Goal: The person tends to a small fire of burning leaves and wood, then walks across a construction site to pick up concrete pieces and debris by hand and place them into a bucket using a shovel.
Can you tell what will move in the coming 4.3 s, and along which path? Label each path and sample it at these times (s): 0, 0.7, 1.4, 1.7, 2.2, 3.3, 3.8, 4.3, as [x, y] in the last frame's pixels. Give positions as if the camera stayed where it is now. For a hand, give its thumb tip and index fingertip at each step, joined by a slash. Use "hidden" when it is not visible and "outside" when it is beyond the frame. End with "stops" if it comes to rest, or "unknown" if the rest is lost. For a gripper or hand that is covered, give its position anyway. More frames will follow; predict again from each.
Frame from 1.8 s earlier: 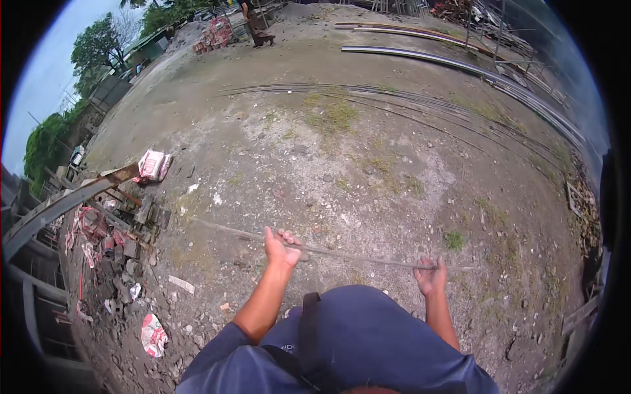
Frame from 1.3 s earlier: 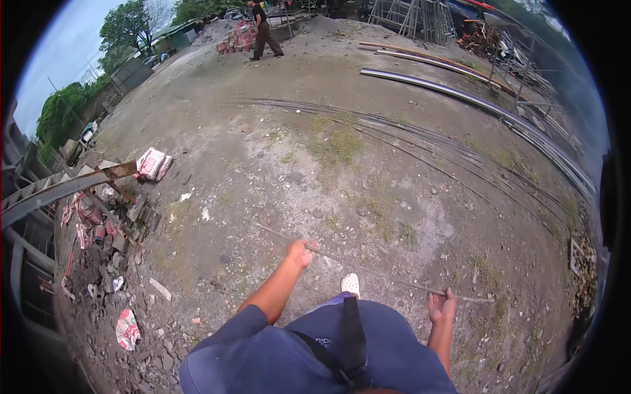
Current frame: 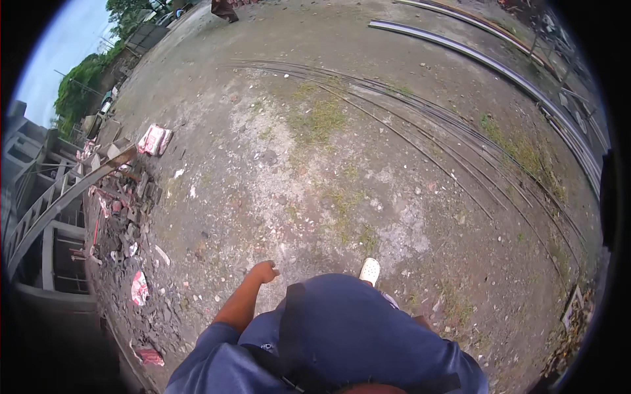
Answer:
thin metal wire: hidden hidden [218, 287] hidden hidden hidden [162, 301] [139, 315]
left hand: [272, 277]/[266, 271] [262, 352]/[261, 343] [246, 382]/[249, 381] [212, 373]/[214, 373] [183, 359]/[186, 359] [158, 313]/[162, 316] [138, 316]/[140, 321] [120, 326]/[122, 327]
right hand: [405, 317]/[407, 320] [327, 236]/[330, 233] [274, 269]/[276, 270] [178, 263]/[181, 260] [140, 286]/[141, 285] [182, 280]/[184, 279] [138, 296]/[141, 296] [111, 305]/[113, 305]

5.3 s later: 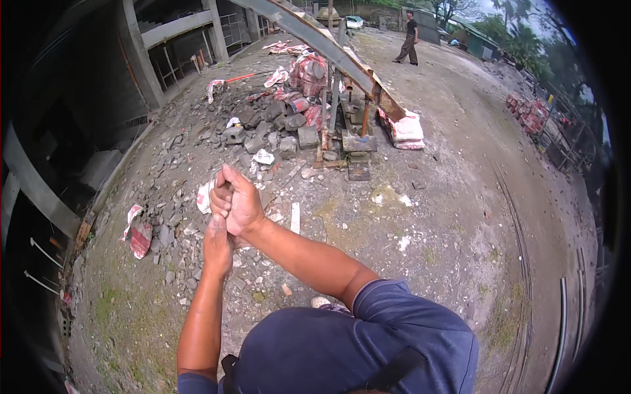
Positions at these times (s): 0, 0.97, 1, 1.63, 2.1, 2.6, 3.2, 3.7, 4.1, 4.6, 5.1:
thin metal wire: [219, 205] [248, 192] [248, 189] [243, 193] [214, 197] [234, 207] [241, 216] [256, 196] [275, 188] [228, 182] [231, 188]
left hand: [219, 215]/[229, 210] [260, 170]/[265, 172] [262, 169]/[266, 169] [259, 170]/[253, 165] [203, 165]/[215, 181] [223, 163]/[232, 170] [237, 156]/[244, 166] [246, 137]/[261, 156] [299, 172]/[289, 184] [240, 155]/[246, 169] [241, 171]/[244, 175]
right hand: [230, 167]/[225, 184] [262, 161]/[256, 159] [262, 160]/[256, 158] [278, 145]/[255, 144] [283, 170]/[275, 176] [268, 207]/[260, 189] [268, 190]/[263, 172] [290, 153]/[261, 134] [280, 159]/[268, 159] [270, 131]/[264, 116] [238, 157]/[233, 147]

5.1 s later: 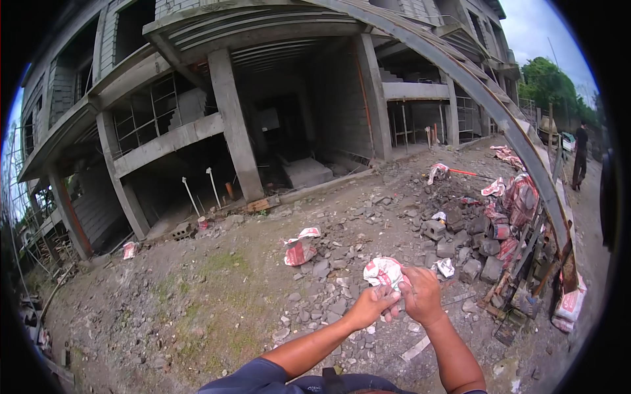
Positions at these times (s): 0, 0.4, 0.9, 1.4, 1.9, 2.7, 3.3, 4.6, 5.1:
thin metal wire: [390, 290] [392, 288] [388, 298] [287, 348] [300, 331] [317, 278] [316, 278] [338, 201] hidden
left hand: [399, 295]/[399, 299] [398, 292]/[394, 286] [398, 298]/[385, 306] [291, 348]/[285, 353] [309, 334]/[305, 339] [324, 278]/[322, 282] [322, 277]/[321, 282] [342, 202]/[340, 205] [350, 193]/[348, 195]
right hand: [404, 285]/[406, 273] [401, 297]/[397, 294] [398, 316]/[389, 319] [402, 360]/[405, 360] [422, 393]/outside [438, 308]/[438, 313] [412, 230]/[413, 233] [408, 211]/[409, 214] [421, 207]/[422, 210]

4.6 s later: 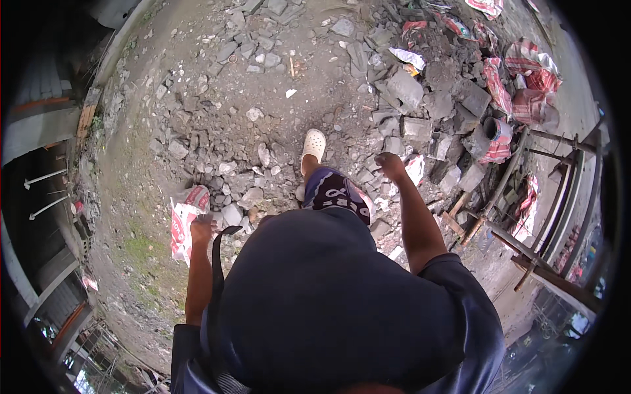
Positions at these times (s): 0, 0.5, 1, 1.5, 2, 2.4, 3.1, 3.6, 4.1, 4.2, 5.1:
left hand: [214, 216]/[214, 220] [203, 135]/[200, 142] outside outside outside outside outside unknown
right hand: [377, 162]/[377, 160] [408, 147]/[409, 154] [367, 111]/[365, 116] [391, 68]/[389, 73] outside outside outside outside outside outside outside

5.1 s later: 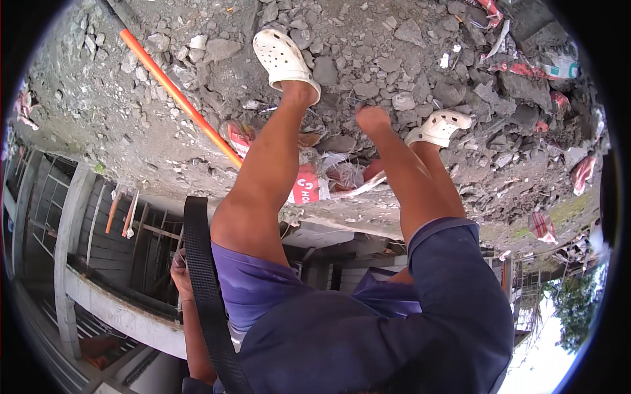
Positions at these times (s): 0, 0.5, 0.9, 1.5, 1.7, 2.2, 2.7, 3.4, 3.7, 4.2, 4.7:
thin metal wire: hidden [183, 253] [165, 274] hidden hidden hidden hidden hidden hidden hidden hidden
small tangle of pale wire: [359, 106] [364, 112] [328, 267] hidden hidden hidden hidden hidden hidden hidden hidden
left hand: [192, 256]/[191, 253] [183, 244]/[189, 249] [168, 270]/[179, 265] unknown
right hand: [363, 117]/[365, 113] [370, 123]/[370, 121] [341, 293]/[347, 272] unknown

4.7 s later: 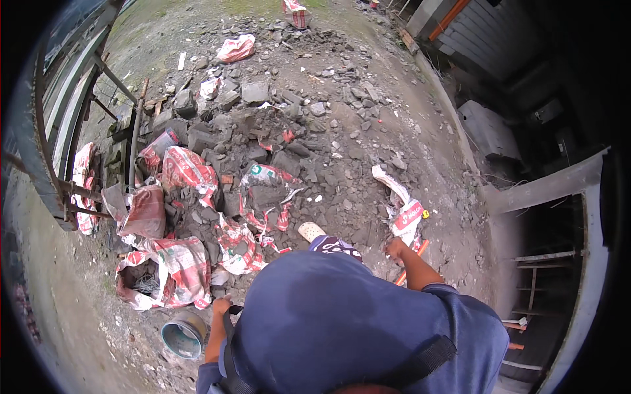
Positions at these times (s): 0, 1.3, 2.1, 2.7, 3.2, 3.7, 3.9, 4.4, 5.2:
blue-green plastic bucket: [184, 336] [184, 336] [184, 336] [184, 336] [184, 336] [184, 336] [184, 336] [184, 336] [177, 379]
left hand: [234, 302]/[231, 295] [224, 280]/[220, 283] [334, 354]/[334, 352] [369, 344]/[369, 341] [366, 377]/[366, 375] outside outside outside outside
right hand: [384, 248]/[383, 249] [360, 214]/[360, 213] [339, 166]/[341, 167] [293, 200]/[295, 199] [307, 269]/[308, 266] [275, 308]/[274, 303] [245, 316]/[245, 311] [194, 323]/[196, 314] [168, 373]/[170, 368]

